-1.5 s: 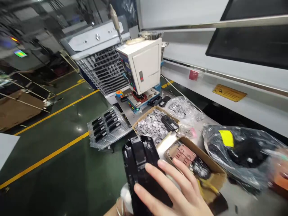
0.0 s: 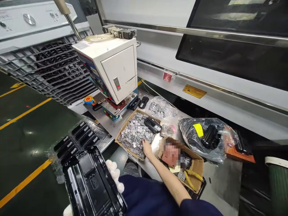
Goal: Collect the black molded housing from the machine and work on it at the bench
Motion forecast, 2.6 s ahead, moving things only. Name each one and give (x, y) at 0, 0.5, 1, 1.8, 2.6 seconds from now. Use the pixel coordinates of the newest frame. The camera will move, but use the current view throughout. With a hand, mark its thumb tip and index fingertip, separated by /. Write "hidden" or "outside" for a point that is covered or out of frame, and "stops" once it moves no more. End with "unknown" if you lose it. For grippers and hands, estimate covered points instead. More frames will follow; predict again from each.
black molded housing: hidden hidden (142, 161) (163, 186) (155, 158)
small gray clip: hidden hidden (163, 157) (196, 208) hidden
right hand: (140, 145)/(141, 142) (138, 144)/(139, 143) (165, 157)/(162, 154) outside/(199, 207) (154, 170)/(151, 162)

